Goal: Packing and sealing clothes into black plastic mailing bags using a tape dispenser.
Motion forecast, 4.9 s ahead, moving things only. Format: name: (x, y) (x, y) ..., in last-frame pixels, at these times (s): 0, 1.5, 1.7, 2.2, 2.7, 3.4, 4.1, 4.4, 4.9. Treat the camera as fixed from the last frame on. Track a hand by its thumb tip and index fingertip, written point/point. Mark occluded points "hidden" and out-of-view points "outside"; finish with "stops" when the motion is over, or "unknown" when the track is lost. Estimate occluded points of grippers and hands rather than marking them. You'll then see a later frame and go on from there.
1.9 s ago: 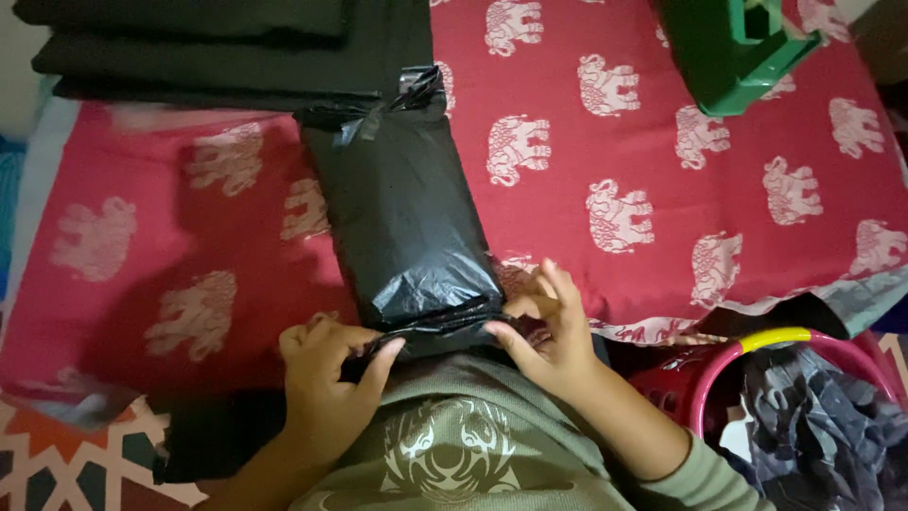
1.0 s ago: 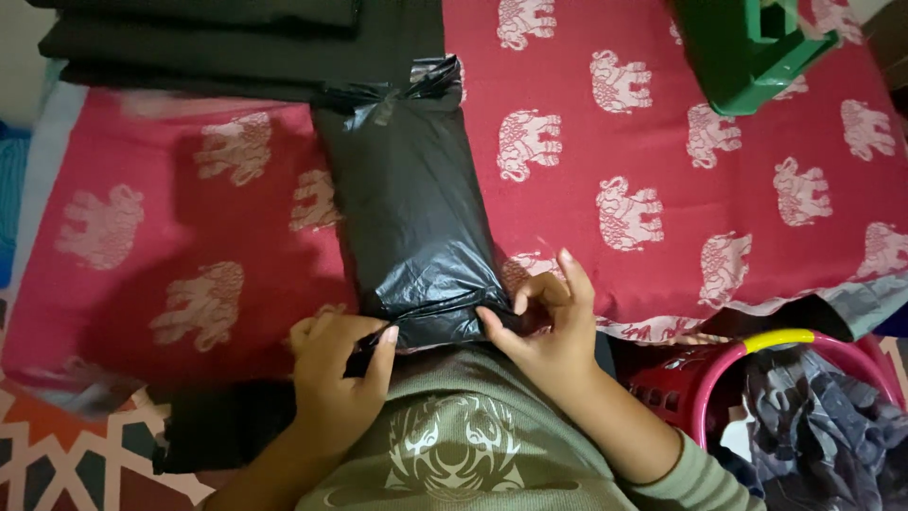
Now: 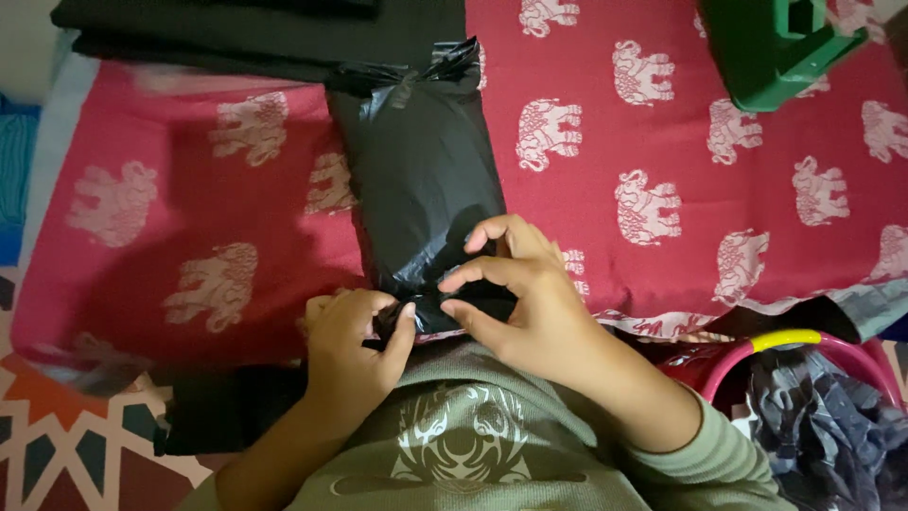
left hand: (410, 309)/(396, 319) (407, 309)/(394, 316) (408, 309)/(395, 314) (408, 307)/(394, 314) (409, 307)/(393, 314) (408, 306)/(394, 313) (408, 311)/(393, 311) (405, 305)/(395, 314) (408, 304)/(392, 300)
right hand: (447, 307)/(445, 289) (452, 320)/(447, 292) (452, 312)/(449, 283) (459, 390)/(468, 384) (458, 345)/(451, 321) (449, 316)/(451, 231) (497, 267)/(469, 222) (476, 363)/(450, 323) (467, 357)/(465, 334)

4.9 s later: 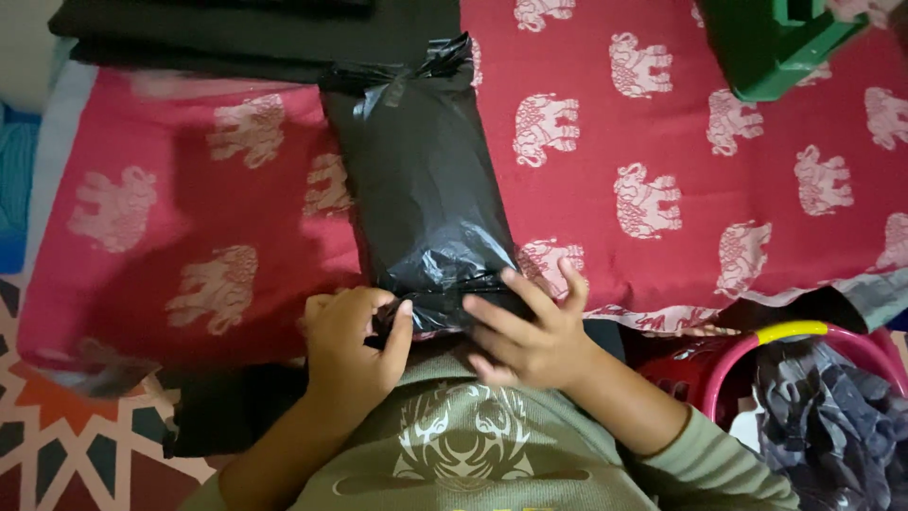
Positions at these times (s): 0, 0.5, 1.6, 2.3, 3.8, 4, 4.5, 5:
filled black plastic mailing bag: (420, 199) (423, 196) (389, 218) (365, 311) (395, 239) (391, 238) (392, 245) (401, 239)
left hand: (410, 305)/(394, 301) (409, 305)/(395, 303) (380, 324)/(413, 282) (281, 384)/(283, 312) (276, 198)/(222, 184) (258, 189)/(240, 177) (331, 224)/(305, 156) (372, 241)/(361, 179)
right hand: (470, 357)/(467, 333) (483, 345)/(480, 330) (492, 364)/(468, 339) (504, 278)/(477, 214) (474, 173)/(481, 177) (486, 161)/(489, 177) (472, 198)/(468, 139) (434, 253)/(440, 172)

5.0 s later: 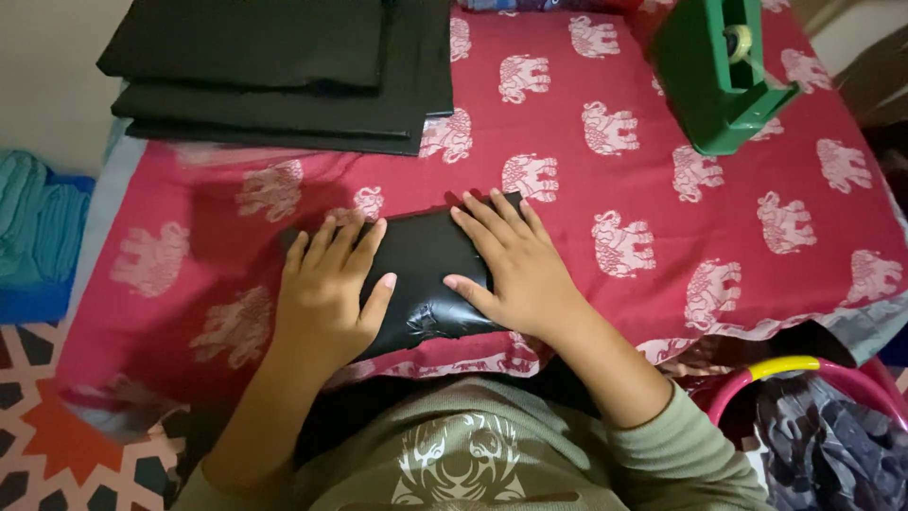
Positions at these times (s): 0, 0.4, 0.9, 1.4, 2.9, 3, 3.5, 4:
filled black plastic mailing bag: (417, 274) (416, 274) (416, 272) (415, 272) (309, 309) (270, 336) outside (188, 492)
left hand: (391, 276)/(383, 220) (390, 275)/(384, 220) (390, 272)/(385, 219) (392, 272)/(388, 217) (219, 344)/(183, 309) (175, 383)/(111, 348) outside outside
right hand: (447, 287)/(452, 214) (445, 285)/(452, 214) (446, 283)/(452, 214) (446, 283)/(452, 215) (460, 251)/(464, 198) (454, 253)/(453, 205) (467, 231)/(455, 212) (460, 228)/(453, 213)

